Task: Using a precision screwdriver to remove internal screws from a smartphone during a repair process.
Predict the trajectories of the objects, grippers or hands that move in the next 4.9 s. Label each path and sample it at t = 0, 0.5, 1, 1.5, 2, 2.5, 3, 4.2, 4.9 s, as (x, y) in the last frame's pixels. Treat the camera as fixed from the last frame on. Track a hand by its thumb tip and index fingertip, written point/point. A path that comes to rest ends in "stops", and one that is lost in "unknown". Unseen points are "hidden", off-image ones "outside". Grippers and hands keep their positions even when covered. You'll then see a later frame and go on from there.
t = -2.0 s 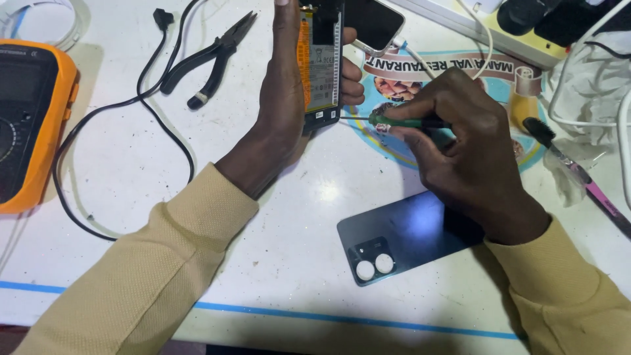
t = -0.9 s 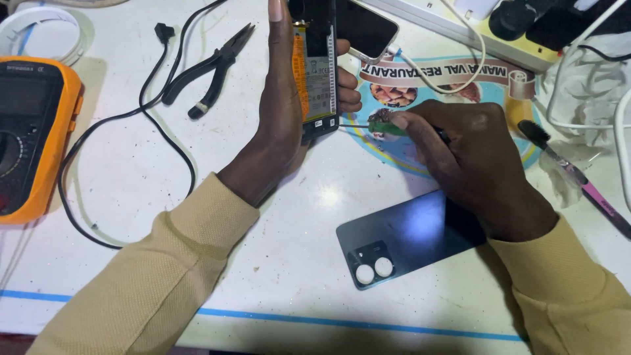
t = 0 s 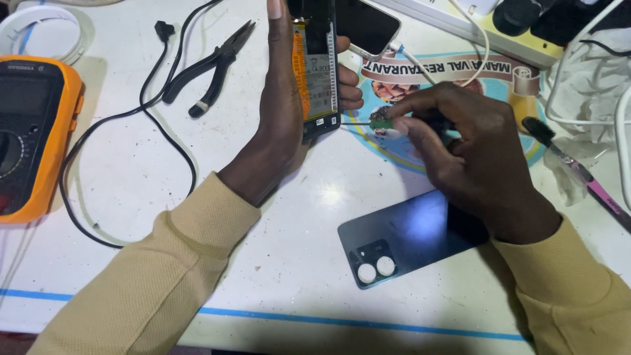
opened smartphone with exposed battery: (317, 62) (312, 61) (330, 67) (351, 94) (345, 90) (311, 63) stops
green precision screwdriver: (399, 124) (409, 119) (447, 101) (475, 82) (471, 65) (383, 137) (383, 137) (388, 135) (394, 132)
left hand: (270, 14)/(352, 42) (258, 13)/(344, 46) (285, 6)/(376, 56) (334, 27)/(381, 115) (332, 33)/(373, 114) (269, 9)/(356, 57) (267, 6)/(356, 57) (263, 13)/(347, 56) (262, 12)/(349, 56)
right hand: (399, 122)/(397, 114) (403, 120)/(406, 108) (454, 104)/(455, 88) (476, 84)/(487, 72) (474, 71)/(484, 56) (382, 138)/(381, 126) (383, 139)/(381, 128) (369, 142)/(383, 123) (408, 134)/(383, 126)

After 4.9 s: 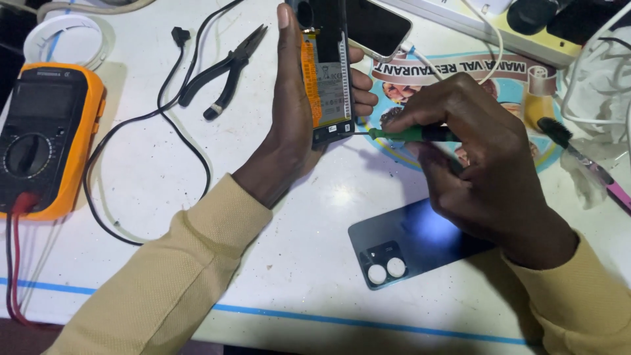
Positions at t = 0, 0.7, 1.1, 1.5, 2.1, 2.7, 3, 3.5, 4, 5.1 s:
opened smartphone with exposed battery: (325, 65) (325, 60) (324, 60) (320, 55) (338, 75) (342, 73) (337, 67) (347, 81) (344, 93) (343, 96)
green precision screwdriver: (406, 133) (405, 132) (413, 126) (453, 81) (407, 198) (431, 169) (496, 114) (468, 83) (447, 85) (439, 87)
left hand: (277, 16)/(362, 58) (276, 15)/(364, 51) (276, 10)/(364, 50) (270, 1)/(371, 45) (293, 29)/(372, 60) (300, 31)/(382, 60) (289, 19)/(387, 47) (316, 16)/(404, 53) (312, 14)/(386, 69) (315, 15)/(400, 66)
right hand: (419, 135)/(394, 127) (410, 120)/(413, 122) (405, 132)/(411, 115) (458, 81)/(449, 70) (364, 149)/(397, 173) (397, 150)/(427, 156) (430, 99)/(479, 119) (477, 76)/(476, 101) (453, 85)/(460, 75) (439, 91)/(445, 77)

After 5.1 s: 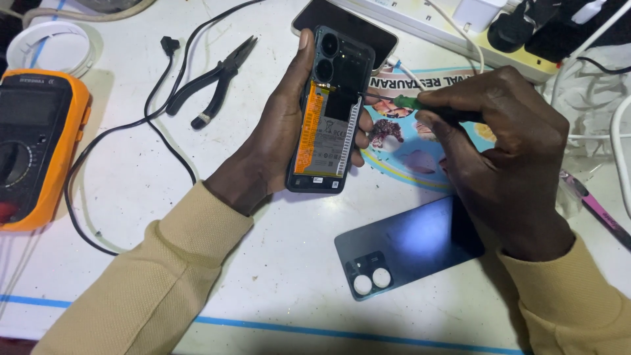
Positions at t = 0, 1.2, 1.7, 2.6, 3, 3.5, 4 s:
opened smartphone with exposed battery: (329, 111) (336, 123) (336, 127) (337, 127) (338, 127) (334, 125) (330, 111)
green precision screwdriver: (422, 105) (424, 101) (428, 111) (433, 111) (430, 114) (438, 109) (443, 114)
left hand: (301, 34)/(384, 83) (322, 45)/(379, 119) (332, 48)/(377, 128) (337, 50)/(378, 127) (335, 48)/(377, 127) (330, 46)/(376, 123) (291, 33)/(379, 87)
right hand: (422, 108)/(427, 96) (400, 119)/(411, 81) (413, 118)/(431, 96) (423, 122)/(439, 96) (440, 101)/(447, 106) (432, 121)/(449, 98) (446, 114)/(454, 106)

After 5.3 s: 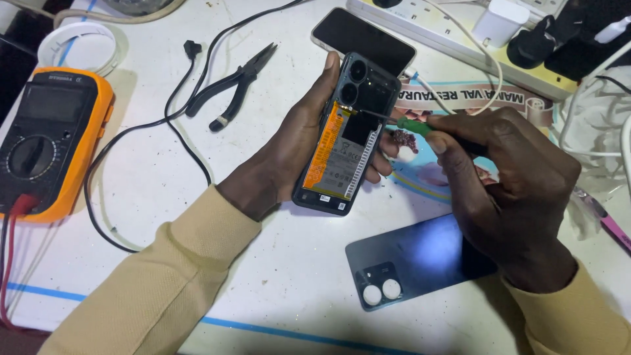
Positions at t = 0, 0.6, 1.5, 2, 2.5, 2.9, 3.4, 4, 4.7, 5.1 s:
opened smartphone with exposed battery: (347, 135) (349, 143) (356, 147) (355, 146) (348, 141) (342, 125) (347, 153) (345, 147) (348, 150) (347, 152)
green precision screwdriver: (424, 128) (427, 127) (440, 131) (440, 130) (452, 121) (459, 130) (483, 118) (431, 132) (421, 131) (422, 127)
left hand: (327, 56)/(406, 118) (345, 62)/(394, 144) (358, 69)/(393, 156) (355, 68)/(393, 151) (347, 60)/(393, 132) (307, 46)/(400, 95) (355, 72)/(394, 152) (339, 66)/(406, 129) (344, 67)/(394, 158) (347, 71)/(394, 156)
right hand: (440, 131)/(433, 121) (437, 128)/(431, 126) (454, 122)/(455, 125) (451, 118)/(460, 124) (451, 128)/(471, 111) (466, 127)/(475, 121) (489, 111)/(499, 110) (449, 135)/(454, 120) (434, 137)/(437, 125) (435, 135)/(430, 126)

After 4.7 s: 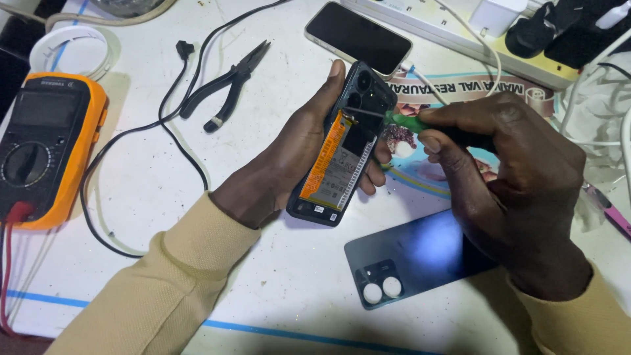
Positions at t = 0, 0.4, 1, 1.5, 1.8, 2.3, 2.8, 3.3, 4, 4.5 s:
green precision screwdriver: (416, 123) (417, 119) (420, 112) (426, 112) (426, 115) (430, 119) (435, 119) stops
left hand: (336, 60)/(390, 152) (338, 63)/(390, 150) (341, 66)/(387, 135) (346, 63)/(394, 141) (345, 65)/(395, 126) (346, 64)/(405, 149) (351, 68)/(384, 158) (351, 68)/(386, 161) (351, 67)/(382, 162) (351, 69)/(382, 164)
right hand: (429, 129)/(432, 117) (430, 127)/(425, 118) (423, 106)/(420, 105) (439, 101)/(443, 103) (429, 117)/(426, 112) (462, 87)/(466, 133) (434, 119)/(449, 104) (417, 128)/(442, 93) (449, 116)/(432, 138) (402, 137)/(435, 89)

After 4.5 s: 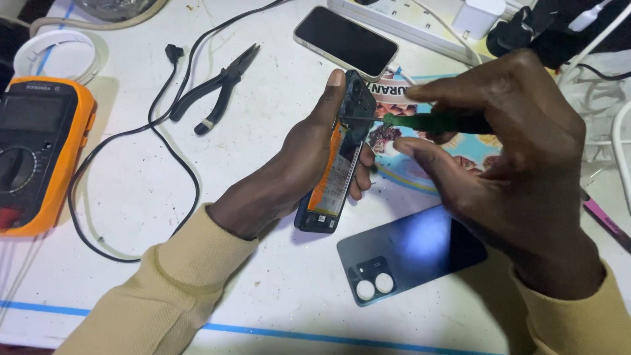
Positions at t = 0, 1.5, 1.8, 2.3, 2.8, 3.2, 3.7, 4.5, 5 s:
green precision screwdriver: (419, 121) (460, 108) (451, 100) (434, 118) (432, 119) (430, 112) stops
left hand: (337, 70)/(369, 163) (333, 76)/(387, 150) (327, 67)/(392, 138) (329, 70)/(402, 108) (331, 72)/(395, 142) (340, 79)/(398, 91) (340, 81)/(397, 99) stops
right hand: (387, 135)/(417, 88) (466, 109)/(475, 97) (456, 106)/(474, 87) (449, 114)/(450, 110) (445, 114)/(446, 109) (430, 119)/(443, 92) (425, 114)/(424, 115) (441, 99)/(442, 103) (429, 109)/(434, 100)

